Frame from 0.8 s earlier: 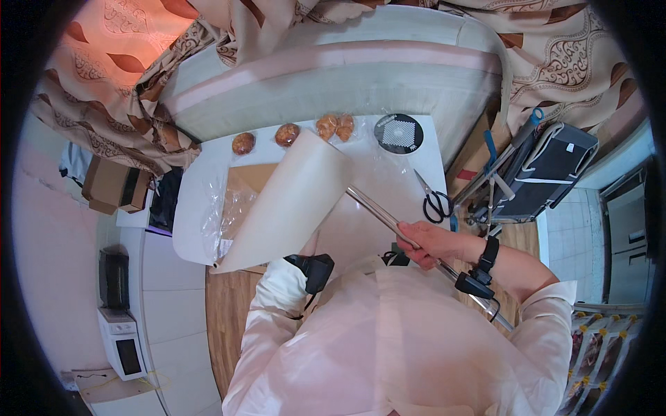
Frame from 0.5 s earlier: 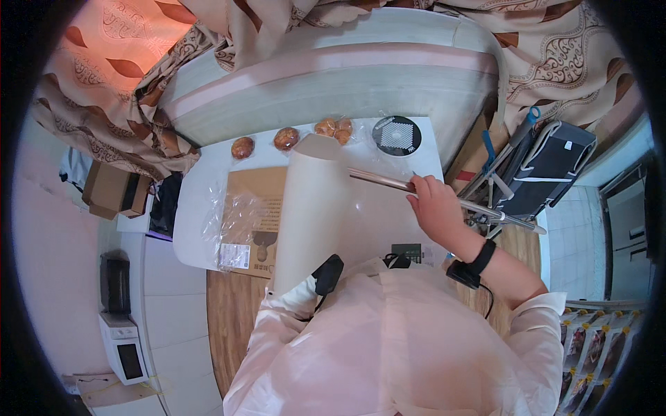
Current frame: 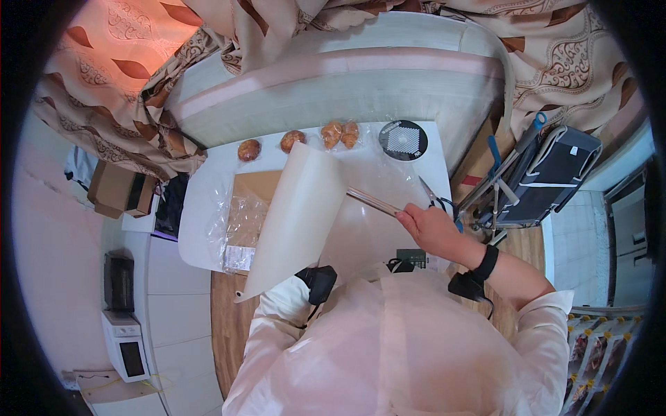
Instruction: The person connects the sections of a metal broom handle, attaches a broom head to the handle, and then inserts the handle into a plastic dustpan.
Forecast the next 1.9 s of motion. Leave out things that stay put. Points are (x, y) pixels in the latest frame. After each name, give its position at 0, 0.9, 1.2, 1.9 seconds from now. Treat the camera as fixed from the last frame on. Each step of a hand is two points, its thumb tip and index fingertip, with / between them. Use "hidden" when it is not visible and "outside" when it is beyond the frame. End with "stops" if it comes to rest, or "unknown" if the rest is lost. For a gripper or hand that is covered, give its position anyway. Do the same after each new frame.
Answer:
beige plastic dustpan: (296, 219) (310, 215) (304, 235) (320, 169)
metal handle pole: (432, 228) (437, 218) (437, 237) (442, 257)
left hand: (354, 237)/(351, 221) (357, 244)/(354, 228) (352, 253)/(349, 238) (327, 171)/(341, 172)
right hand: (399, 216)/(412, 219) (400, 209)/(411, 205) (396, 224)/(408, 227) (410, 215)/(416, 243)

